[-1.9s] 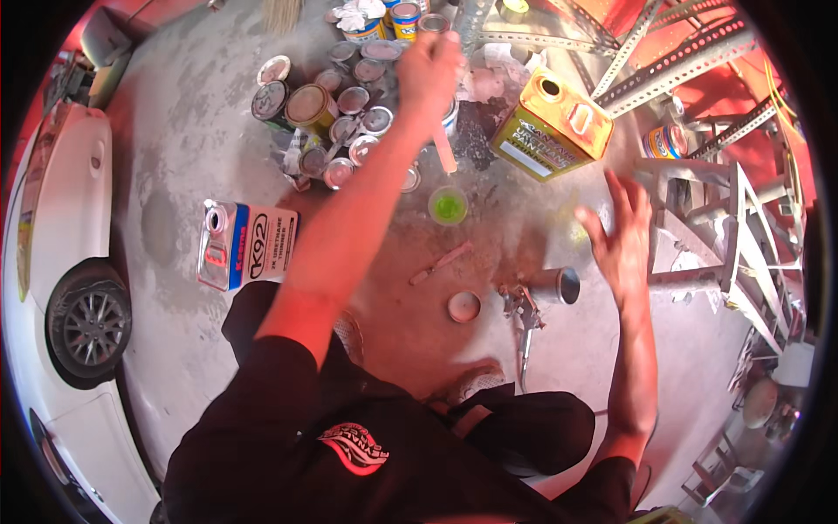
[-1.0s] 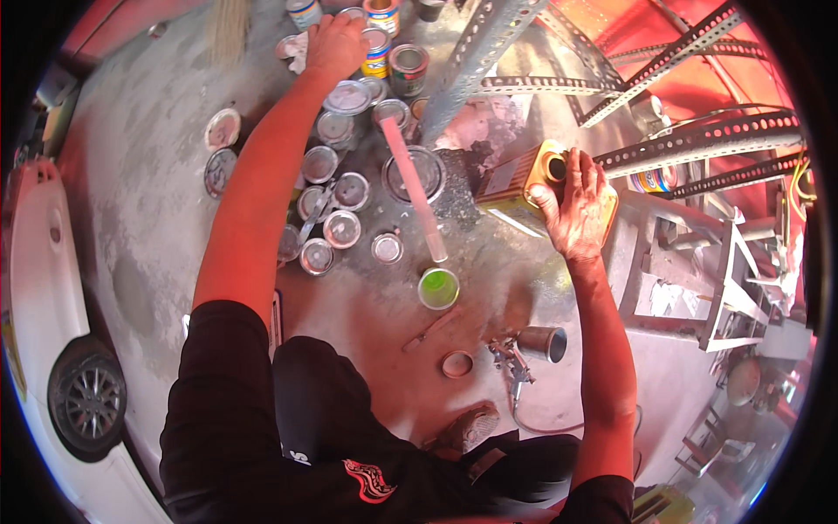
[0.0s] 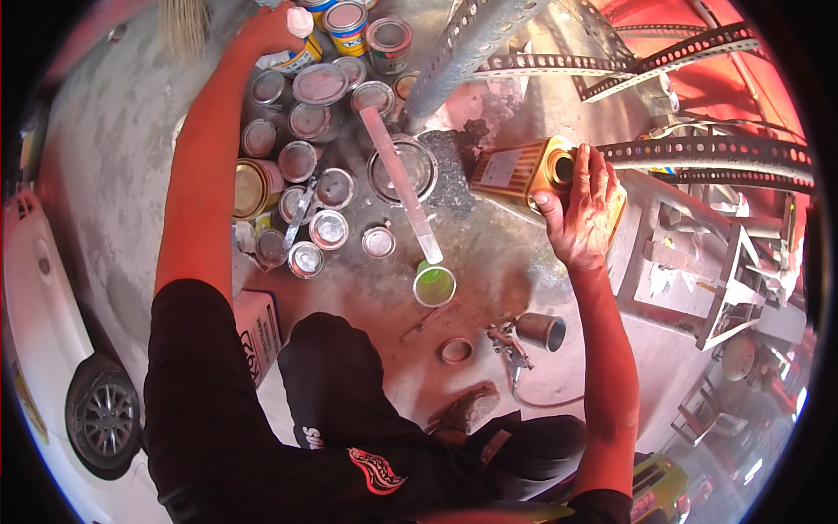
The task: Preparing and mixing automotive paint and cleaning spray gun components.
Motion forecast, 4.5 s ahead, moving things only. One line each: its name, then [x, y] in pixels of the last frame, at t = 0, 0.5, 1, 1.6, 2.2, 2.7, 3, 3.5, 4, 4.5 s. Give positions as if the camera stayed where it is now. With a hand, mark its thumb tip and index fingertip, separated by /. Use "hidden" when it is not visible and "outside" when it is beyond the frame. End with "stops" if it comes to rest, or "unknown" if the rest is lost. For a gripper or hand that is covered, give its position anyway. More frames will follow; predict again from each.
white rag: [291, 29] [236, 41] [245, 238] [345, 330] [351, 315] [298, 332] [312, 355] [300, 393] [293, 393] [298, 371]
large orange and blue paint can: [296, 52] [262, 34] [288, 234] [336, 331] [329, 324] stops
rectangular K92 tin: [257, 334] [257, 334] [257, 334] [257, 334] [257, 334] [257, 334] [257, 334] [257, 334] [257, 334] [234, 373]
left hand: [296, 45]/[291, 5] [258, 23]/outside [257, 262]/[256, 180] [336, 342]/[348, 301] [325, 314]/[333, 295] [266, 322]/[273, 296] [285, 350]/[285, 328] [275, 383]/[269, 362] [285, 408]/[275, 382] [243, 377]/[193, 358]
right hand: [530, 193]/[585, 147] [528, 186]/[581, 141] [526, 185]/[579, 143] [541, 175]/[581, 134] [556, 268]/[570, 242] [362, 344]/[357, 317] [329, 352]/[321, 325] [315, 378]/[312, 365] [296, 391]/[289, 372] [311, 363]/[294, 336]

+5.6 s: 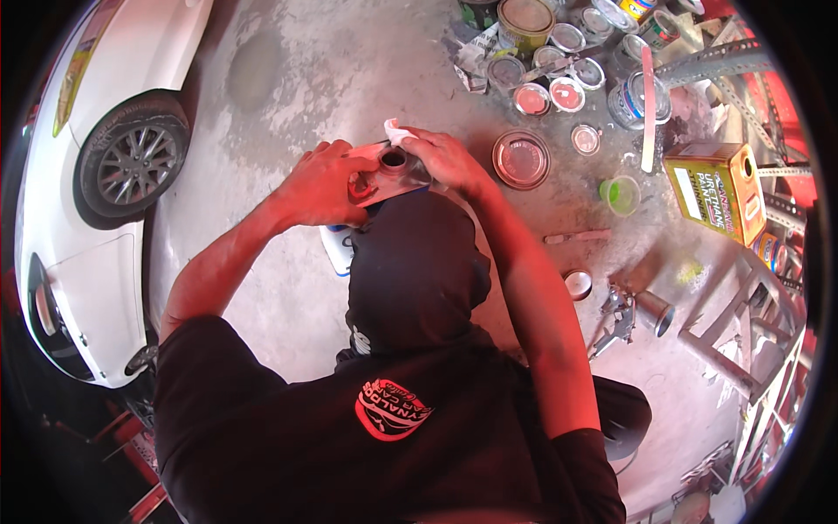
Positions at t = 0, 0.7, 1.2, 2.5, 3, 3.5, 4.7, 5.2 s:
flat metal mixing stick: [648, 109] [648, 109] [648, 109] [646, 111] [615, 175] [591, 198] [602, 162] [604, 166]
white rag: [398, 134] [397, 139] [470, 142] [620, 301] [695, 177] [642, 154] [659, 142] [673, 148]
rectangular K92 tin: [371, 190] [367, 194] [380, 138] [395, 124] stops
left hand: [354, 215]/[369, 176] [352, 213]/[366, 179] [360, 175]/[353, 122] [639, 105]/[656, 108] [643, 158]/[632, 160] [617, 190]/[615, 190] [591, 181]/[596, 153] [588, 185]/[589, 161]
right hand: [408, 138]/[397, 132] [405, 149]/[392, 145] [485, 126]/[467, 122] [637, 298]/[617, 283] [684, 203]/[696, 179] [640, 183]/[653, 166] [650, 170]/[653, 164] [667, 158]/[668, 154]

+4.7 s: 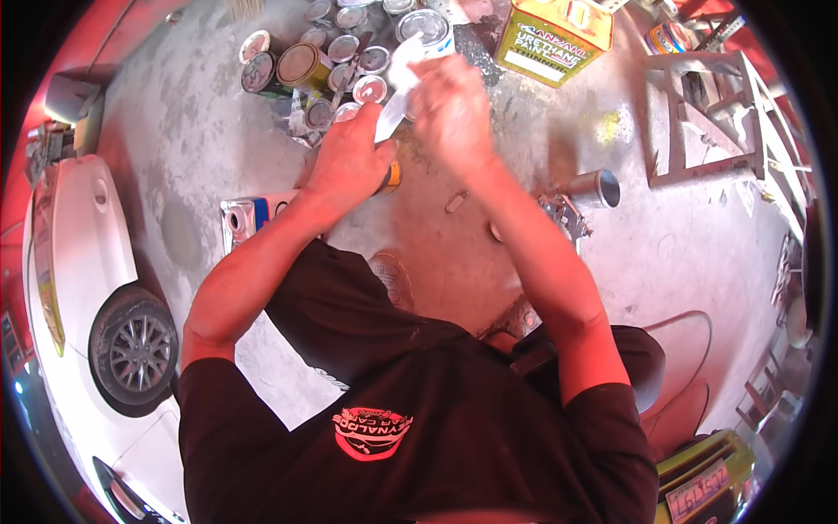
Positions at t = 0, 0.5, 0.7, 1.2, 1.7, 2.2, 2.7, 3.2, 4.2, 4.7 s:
flat metal mixing stick: [388, 124] [396, 125] [399, 125] [408, 122] [405, 120] [404, 109] [410, 121] [401, 111] [407, 47] [413, 54]
white rag: [407, 65] [443, 52] [439, 109] [487, 81] [438, 56] [437, 123] [485, 82] [478, 46] [549, 3] [553, 2]
left hand: [392, 145]/[381, 122] [396, 149]/[383, 132] [402, 147]/[388, 127] [405, 146]/[387, 129] [401, 144]/[386, 127] [403, 136]/[383, 126] [406, 147]/[388, 130] [405, 135]/[389, 111] [411, 36]/[404, 31] outside
right hand: [424, 91]/[418, 85] [445, 64]/[446, 60] [439, 75]/[428, 74] [479, 60]/[470, 56] [432, 73]/[437, 53] [443, 75]/[430, 83] [467, 61]/[472, 58] [467, 41]/[485, 30] [548, 6]/outside [551, 7]/outside

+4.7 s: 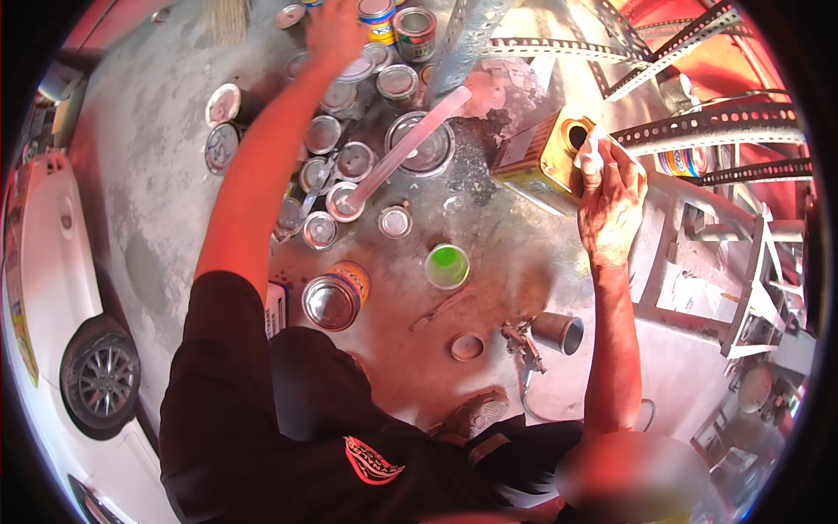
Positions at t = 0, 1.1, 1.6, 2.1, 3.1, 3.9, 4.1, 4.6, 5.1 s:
flat metal mixing stick: [407, 145] [407, 145] [407, 145] [407, 145] [407, 145] [407, 145] [407, 145] [407, 145] [425, 133]
white rag: [593, 151] [602, 163] [604, 151] [594, 156] [599, 156] [597, 140] [587, 136] [611, 199] [611, 199]
small orange and blue paint can: hidden hidden [382, 240] [384, 289] [385, 282] stops
small orange and blue paint can: [378, 21] [378, 21] [378, 21] [378, 21] [330, 15] [286, 368] [295, 388] [308, 357] [322, 345]
small round metal can lid: [376, 7] hidden hidden hidden [320, 9] [263, 394] [276, 407] [302, 373] [316, 355]
left hand: [365, 25]/[354, 4] outside [363, 261]/[384, 204] [392, 308]/[406, 269] [323, 19]/outside [272, 385]/[254, 351] [288, 404]/[274, 373] [317, 372]/[303, 347] [333, 362]/[315, 331]
right hand: [589, 160]/[603, 144] [593, 170]/[609, 149] [596, 163]/[610, 142] [589, 164]/[603, 147] [590, 164]/[605, 141] [584, 153]/[614, 116] [579, 153]/[607, 112] [497, 222]/[519, 192] [384, 156]/[383, 161]

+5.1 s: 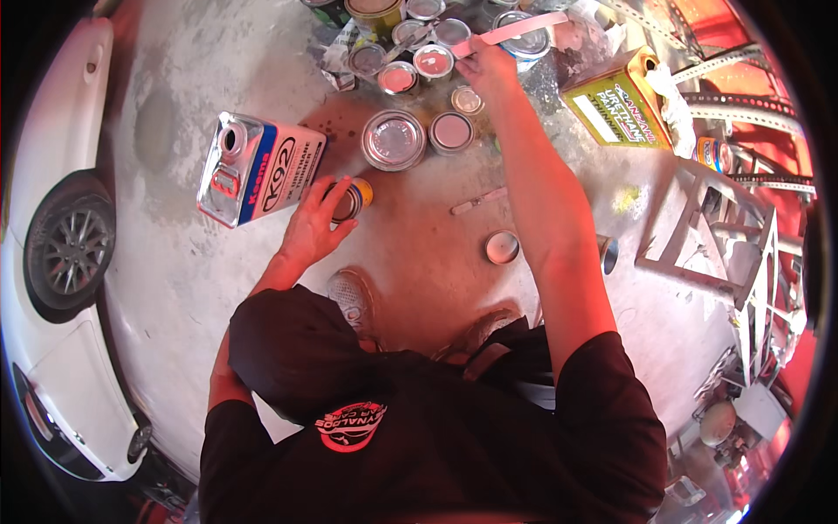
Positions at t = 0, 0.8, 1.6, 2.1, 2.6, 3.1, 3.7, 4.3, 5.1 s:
flat metal mixing stick: [504, 34] [440, 208] [429, 234] [431, 231] [415, 248] [378, 208] [383, 195] [439, 241] [381, 212]
right hand: [470, 33]/[463, 40] [434, 221]/[433, 219] [409, 234]/[418, 227] [405, 228]/[408, 229] [372, 215]/[382, 216] [374, 218]/[387, 223] [379, 204]/[395, 203] [371, 204]/[386, 216] [377, 220]/[390, 229]

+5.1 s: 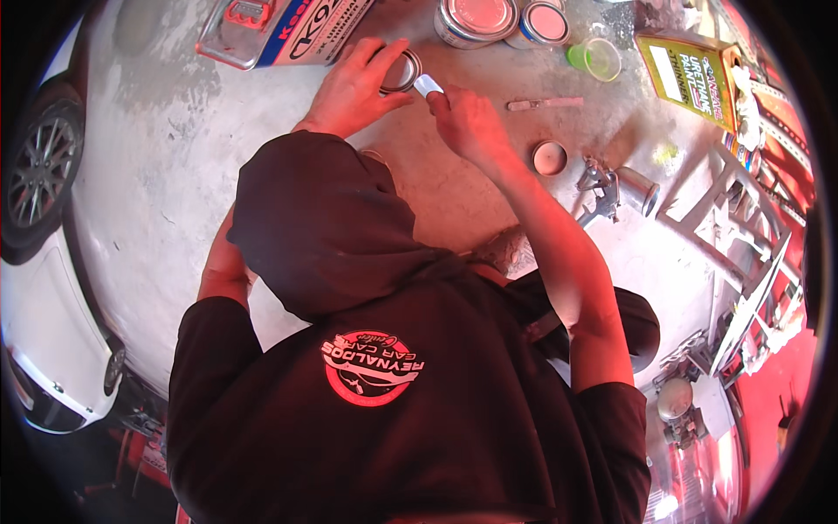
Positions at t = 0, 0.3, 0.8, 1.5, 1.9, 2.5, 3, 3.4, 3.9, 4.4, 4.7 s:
flat metal mixing stick: [429, 89] [480, 161] [465, 149] [464, 168] [471, 165] [487, 153] [486, 157] [492, 157] [485, 151] [487, 153] [509, 146]
small orange and blue paint can: [399, 71] [394, 72] [392, 65] [393, 67] [396, 61] [399, 67] [400, 68] [409, 46] outside outside [399, 43]
small round metal can lid: [398, 71] [391, 72] [390, 65] [387, 65] [375, 54] [343, 111] stops
left hand: [404, 97]/[405, 44] [399, 100]/[401, 46] [401, 94]/[394, 39] [391, 91]/[409, 47] [396, 77]/[389, 32] [323, 86]/[340, 94] [414, 92]/[386, 40] [420, 74]/[404, 8] [445, 4]/outside unknown
right hand: [432, 93]/[440, 109] [422, 90]/[436, 108] [418, 83]/[418, 108] [409, 88]/[418, 114] [415, 78]/[420, 108] [455, 87]/[454, 112] [456, 89]/[455, 113] [459, 86]/[458, 111] [452, 81]/[452, 101] [455, 80]/[455, 99] [487, 78]/[492, 97]

